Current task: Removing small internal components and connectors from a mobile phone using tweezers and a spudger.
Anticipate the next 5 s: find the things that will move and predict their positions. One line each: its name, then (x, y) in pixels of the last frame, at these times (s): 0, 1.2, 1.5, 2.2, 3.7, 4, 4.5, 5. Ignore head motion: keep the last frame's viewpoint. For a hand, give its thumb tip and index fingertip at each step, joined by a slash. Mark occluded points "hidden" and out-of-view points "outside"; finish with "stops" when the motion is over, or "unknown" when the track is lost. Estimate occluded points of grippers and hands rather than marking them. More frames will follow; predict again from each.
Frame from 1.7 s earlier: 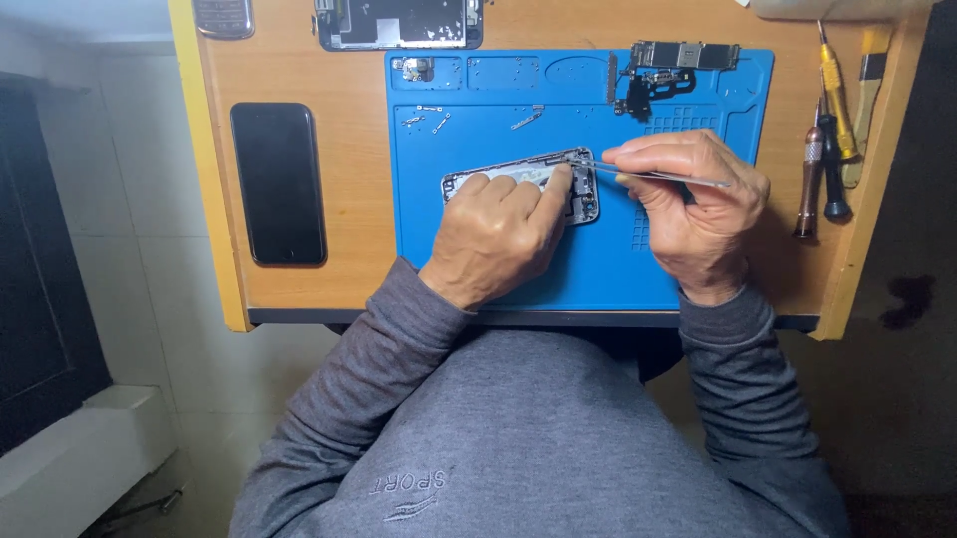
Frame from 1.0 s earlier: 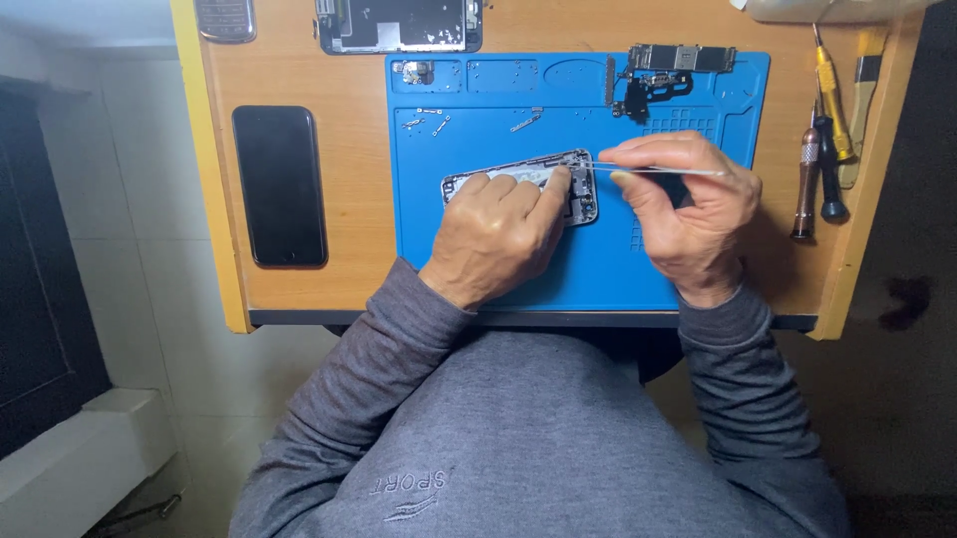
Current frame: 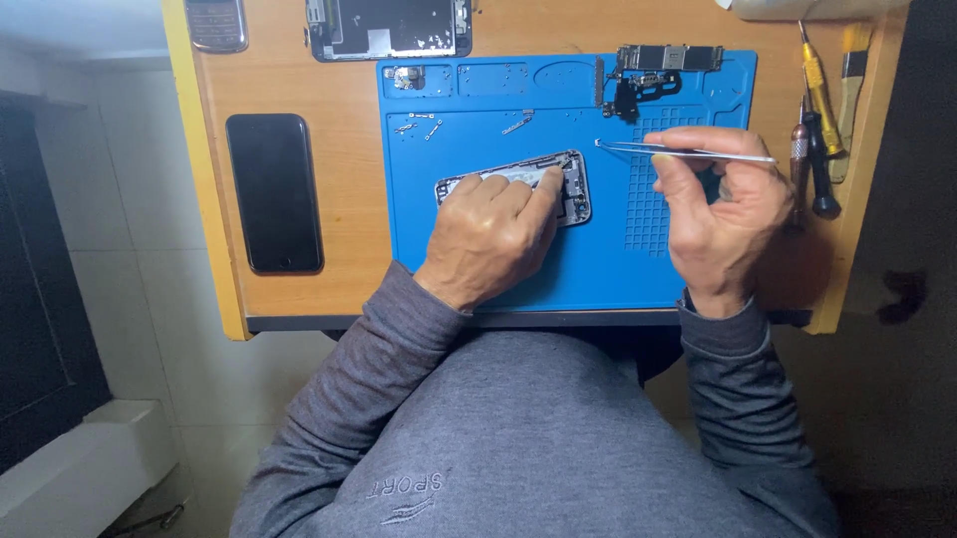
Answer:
metal tweezers: (688, 152) (675, 148) (674, 149) (628, 181) stops
right hand: (663, 147)/(666, 138) (646, 131)/(645, 135) (643, 131)/(644, 138) (596, 160)/(597, 166) (584, 165)/(588, 167) (586, 162)/(591, 161) (590, 159)/(592, 161) (594, 163)/(595, 166)

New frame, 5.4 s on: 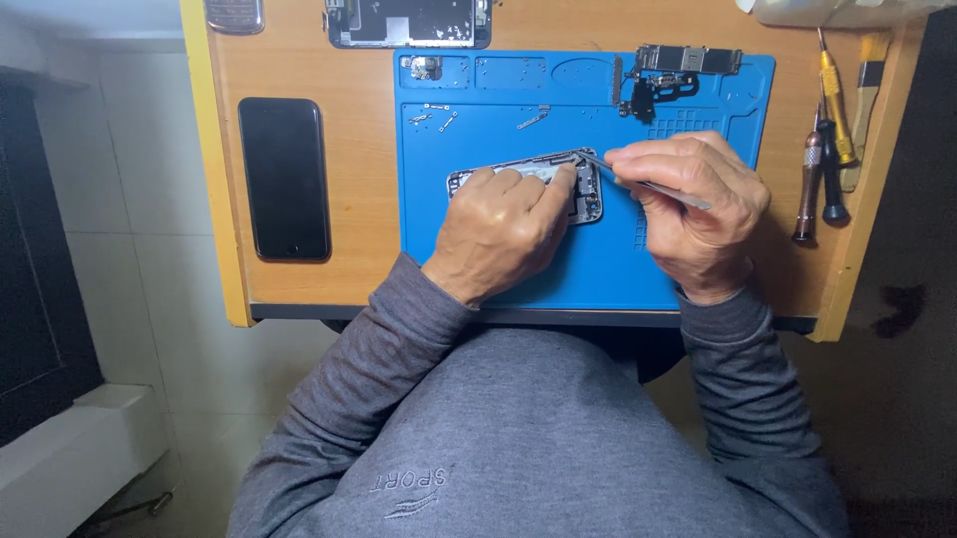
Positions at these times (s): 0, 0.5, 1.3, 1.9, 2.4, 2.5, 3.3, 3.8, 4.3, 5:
metal tweezers: (648, 184) (651, 185) (650, 175) (659, 187) (660, 183) (662, 183) (664, 181) (673, 180) (676, 182) (675, 208)
left hand: (561, 193)/(569, 174) (561, 194)/(570, 175) (560, 192)/(568, 173) (560, 153)/(561, 155) (568, 147)/(557, 156) (566, 150)/(560, 153) (569, 147)/(567, 152) (565, 148)/(564, 152) (562, 143)/(563, 151) (561, 180)/(548, 173)
right hand: (612, 165)/(610, 171) (613, 166)/(612, 172) (608, 155)/(610, 160) (612, 161)/(612, 166) (612, 162)/(619, 159) (615, 162)/(621, 161) (613, 162)/(624, 158) (622, 162)/(633, 157) (623, 165)/(634, 162) (659, 191)/(642, 187)

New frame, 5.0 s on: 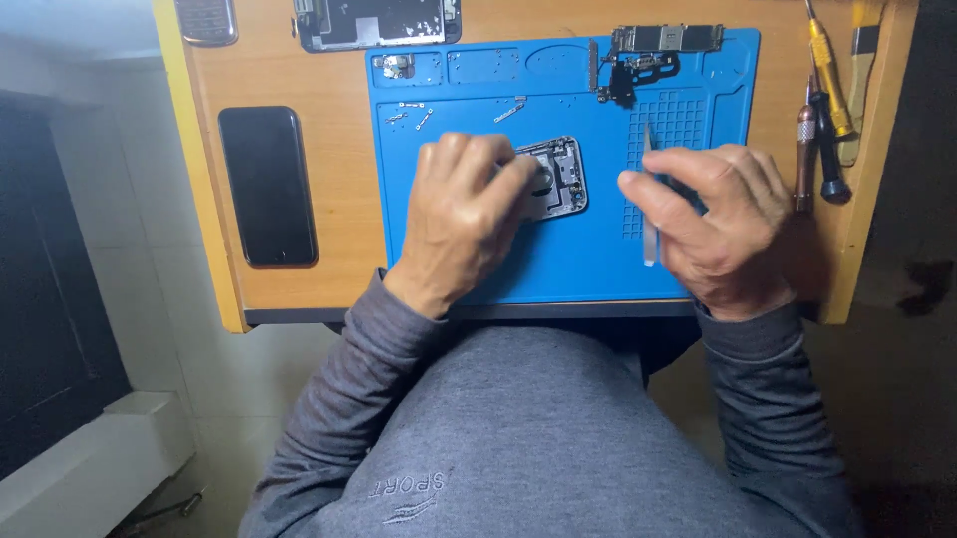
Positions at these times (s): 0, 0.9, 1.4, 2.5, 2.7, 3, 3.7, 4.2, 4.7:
metal tweezers: (649, 194) (626, 271) (626, 271) (626, 271) (626, 271) (626, 271) (626, 271) (659, 186) (695, 168)
left hand: (535, 172)/(523, 166) (534, 179)/(527, 156) (535, 181)/(529, 156) (538, 144)/(534, 146) (542, 137)/(533, 148) (543, 137)/(533, 151) (493, 239)/(472, 184) (531, 245)/(507, 157) (542, 230)/(515, 151)
right hand: (640, 177)/(621, 175) (576, 159)/(555, 145) (576, 158)/(550, 142) (586, 162)/(569, 138) (563, 171)/(573, 134) (565, 174)/(577, 131) (616, 233)/(629, 209) (661, 202)/(672, 171) (697, 188)/(714, 157)

